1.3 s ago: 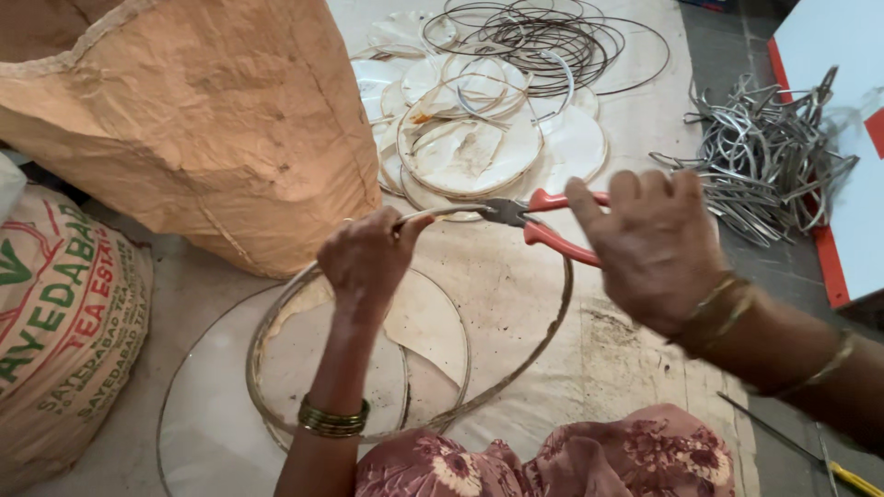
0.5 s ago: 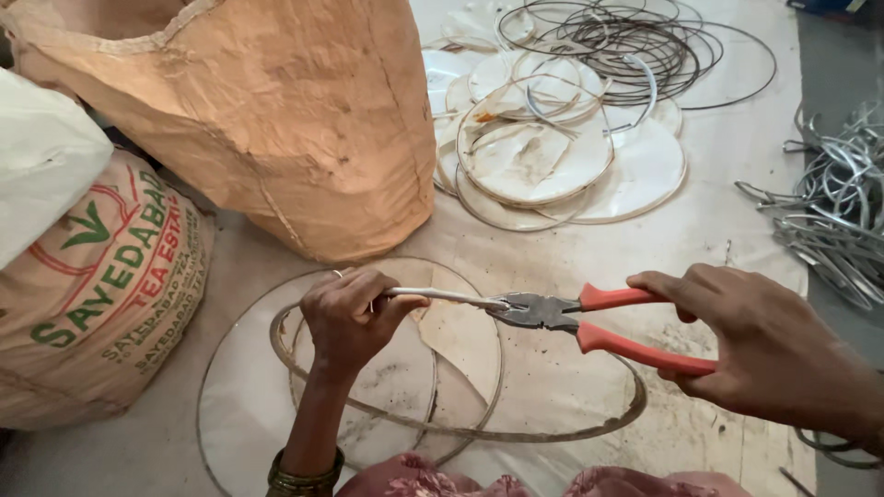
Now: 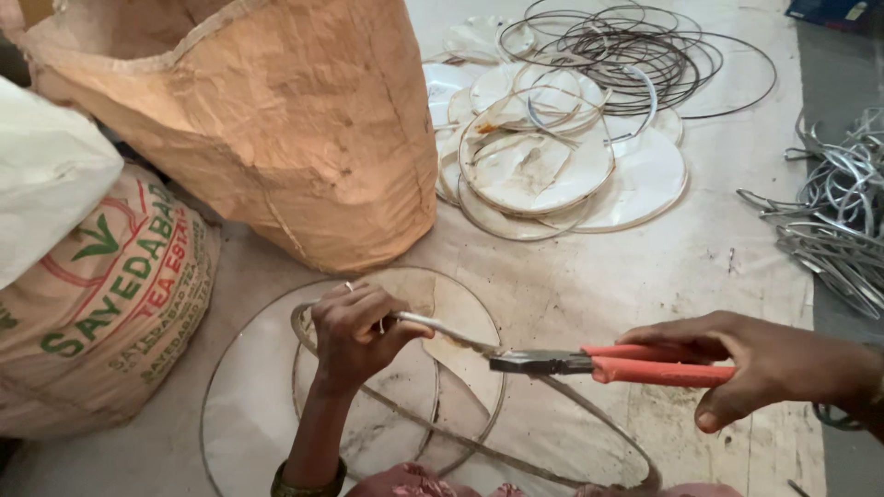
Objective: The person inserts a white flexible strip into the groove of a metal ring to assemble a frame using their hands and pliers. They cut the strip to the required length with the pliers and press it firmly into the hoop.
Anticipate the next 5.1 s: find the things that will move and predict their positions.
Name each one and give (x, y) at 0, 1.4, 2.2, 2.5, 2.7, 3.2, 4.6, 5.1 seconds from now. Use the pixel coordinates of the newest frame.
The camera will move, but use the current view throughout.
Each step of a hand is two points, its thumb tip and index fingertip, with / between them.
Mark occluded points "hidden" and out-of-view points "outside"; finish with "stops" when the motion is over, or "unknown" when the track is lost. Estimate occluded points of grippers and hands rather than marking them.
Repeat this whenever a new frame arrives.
red-handled pliers: (587, 363) (590, 278) (594, 323) (582, 341) (590, 373) (579, 416) (595, 324) (547, 285)
large metal ring: (477, 400) (449, 365) (457, 376) (464, 386) (473, 407) (469, 412) (475, 368) (442, 363)
left hand: (437, 330)/(402, 312) (462, 270)/(420, 284) (449, 294)/(403, 300) (429, 318)/(388, 315) (430, 343)/(387, 330) (435, 353)/(401, 325) (453, 296)/(412, 293) (425, 273)/(381, 289)
right hand: (691, 416)/(632, 341) (691, 318)/(645, 249) (708, 405)/(655, 298) (712, 424)/(636, 302) (725, 455)/(629, 344) (687, 464)/(587, 442) (677, 384)/(688, 307) (601, 316)/(598, 276)

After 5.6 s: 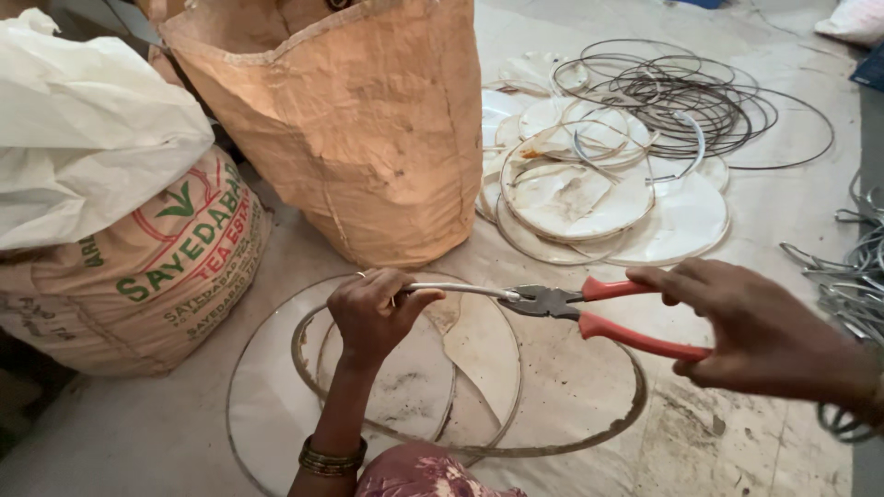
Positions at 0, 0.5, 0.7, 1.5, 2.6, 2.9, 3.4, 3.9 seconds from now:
red-handled pliers: (583, 306) (586, 320) (594, 322) (602, 333) (605, 354) (608, 410) outside outside
large metal ring: (468, 369) (473, 380) (479, 381) (485, 379) (480, 377) (483, 370) (504, 230) (558, 238)
left hand: (444, 293)/(407, 294) (441, 306)/(404, 309) (451, 304)/(413, 302) (461, 297)/(426, 288) (465, 303)/(432, 295) (496, 293)/(459, 288) (521, 205)/(498, 213) (551, 228)/(532, 229)
right hand: (677, 372)/(623, 266) (686, 376)/(620, 287) (687, 383)/(629, 297) (671, 410)/(660, 292) (651, 454)/(672, 351) (660, 471)/(655, 492) outside outside

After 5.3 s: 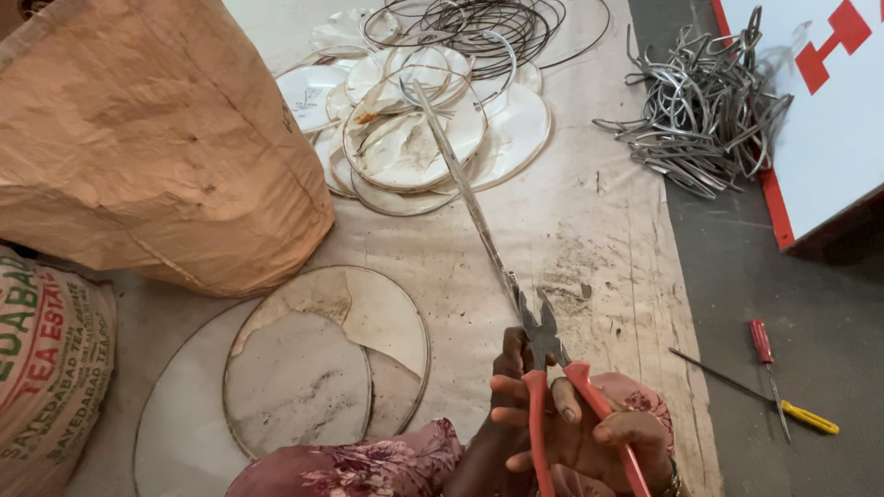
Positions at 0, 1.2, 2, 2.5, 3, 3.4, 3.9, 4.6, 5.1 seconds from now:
red-handled pliers: (552, 370) (554, 410) (486, 387) (462, 407) (474, 391) (486, 438) (478, 424) (473, 378) (473, 349)
large metal ring: (477, 221) (483, 233) (408, 223) (408, 245) (415, 225) (392, 241) (404, 221) (397, 214) (409, 205)
left hand: (545, 357)/(566, 361) (457, 242)/(476, 221) (411, 224)/(428, 212) (400, 245)/(384, 224) (418, 223)/(389, 208) (356, 222)/(350, 225) (387, 198)/(353, 182) (394, 239)/(400, 221) (407, 198)/(398, 200)
right hand: (626, 435)/(584, 410) (602, 457)/(566, 437) (518, 424)/(495, 417) (502, 451)/(478, 438) (509, 440)/(495, 428) (524, 492)/(481, 451) (519, 476)/(474, 450) (491, 408)/(466, 392) (490, 381)/(444, 364)

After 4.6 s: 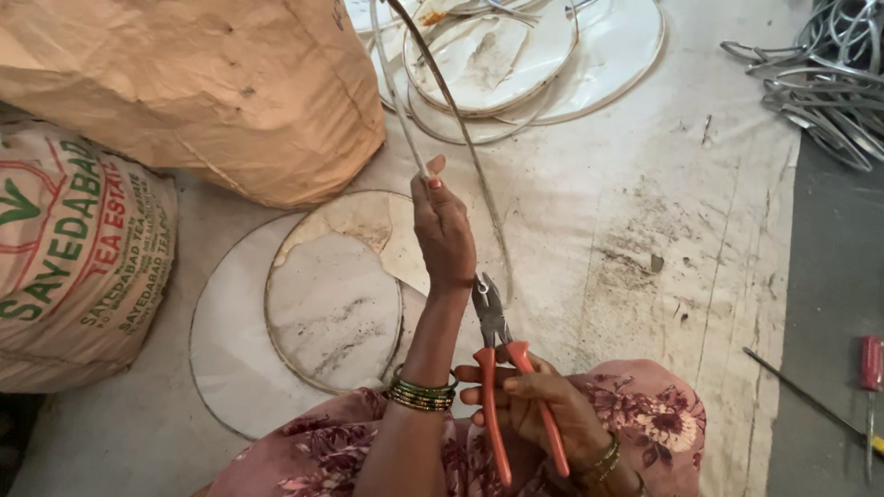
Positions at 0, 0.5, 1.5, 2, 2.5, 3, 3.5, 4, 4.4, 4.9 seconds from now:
red-handled pliers: (499, 347) (501, 321) (510, 371) (496, 351) (497, 325) (528, 309) (571, 369) (521, 366) (470, 354) (465, 336)
large metal ring: (442, 152) (459, 143) (467, 118) (434, 137) (446, 141) (478, 118) (468, 124) (444, 140) (416, 146) (397, 154)
long silvery strip: hidden hidden hidden hidden hidden hidden (610, 385) (549, 328) (439, 333) (414, 301)
left hand: (434, 182)/(446, 161) (457, 134)/(448, 134) (456, 172)/(479, 169) (417, 174)/(451, 170) (436, 167)/(460, 163) (480, 118)/(473, 126) (465, 129)/(448, 125) (443, 176)/(468, 181) (398, 176)/(431, 182) (375, 169)/(412, 175)
right hand: (511, 383)/(488, 359) (512, 361)/(468, 329) (517, 424)/(471, 364) (509, 397)/(461, 343) (507, 348)/(462, 332) (529, 329)/(505, 333) (579, 395)/(558, 383) (541, 413)/(474, 345) (483, 397)/(440, 363) (479, 368)/(436, 341)

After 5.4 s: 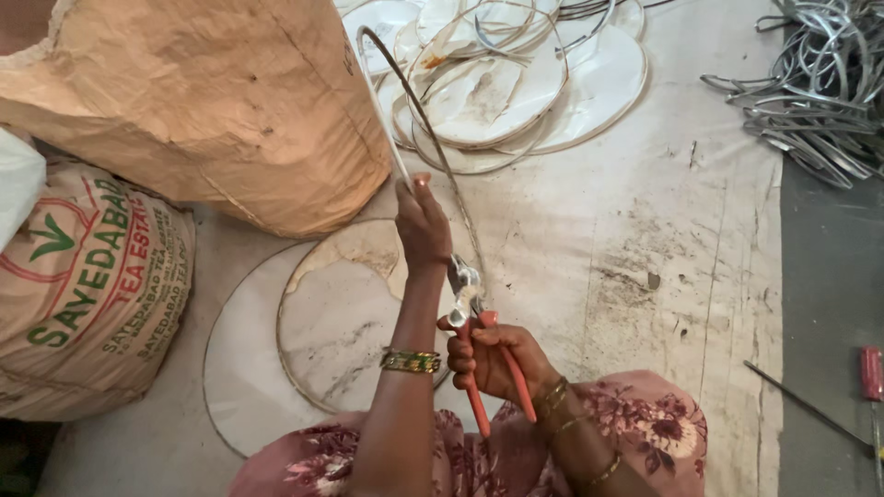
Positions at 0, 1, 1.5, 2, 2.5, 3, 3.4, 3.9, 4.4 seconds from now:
red-handled pliers: (474, 324) (579, 396) (683, 401) (753, 419) (713, 395) (732, 379) (751, 355) (727, 402) (700, 423)
large metal ring: (420, 166) (453, 192) (450, 189) (434, 227) (458, 179) (479, 179) (464, 176) (460, 167) (463, 153)
long silvery strip: (463, 297) (643, 377) (764, 334) (826, 335) (776, 347) (791, 330) (795, 316) (809, 251) (805, 247)
left hand: (418, 179)/(423, 177) (355, 154)/(381, 176) (402, 95)/(436, 104) (444, 91)/(463, 109) (488, 123)/(494, 118) (511, 136)/(485, 133) (504, 144)/(480, 114) (505, 123)/(472, 99) (521, 147)/(489, 97)
right hand: (479, 332)/(444, 327) (646, 394)/(607, 371) (715, 420)/(665, 388) (790, 414)/(674, 362) (685, 395)/(675, 365) (709, 379)/(704, 362) (729, 345)/(740, 332) (730, 411)/(719, 389) (762, 449)/(762, 441)

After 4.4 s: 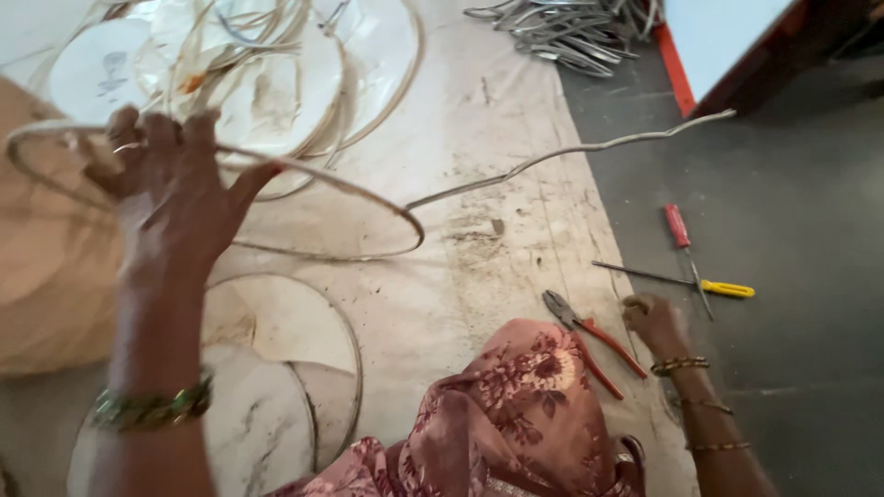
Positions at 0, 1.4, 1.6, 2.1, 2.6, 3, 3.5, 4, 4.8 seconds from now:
large metal ring: (215, 191) (242, 329) (242, 336) (247, 260) (346, 356) (389, 302) (398, 294) (393, 290) (383, 308)
red-handled screwdriver: (685, 248) (668, 236) (640, 213) (446, 337) (433, 414) (501, 338) (550, 321) (513, 311) hidden
long silvery strip: (570, 149) (250, 42) (242, 45) (43, 75) outside outside outside outside hidden
left hand: (278, 158)/(214, 116) (94, 263)/(114, 245) (87, 258)/(111, 261) (284, 212)/(208, 175) (377, 311)/(257, 232) (236, 336)/(211, 298) (132, 189)/(183, 157) (127, 153)/(217, 174) (230, 239)/(208, 186)
right hand: (629, 312)/(628, 304) (656, 239)/(668, 235) (624, 212)/(639, 205) (494, 336)/(469, 266) (459, 345)/(479, 305) (537, 272)/(538, 263) (607, 255)/(607, 254) (629, 248)/(632, 233) (652, 272)/(657, 229)

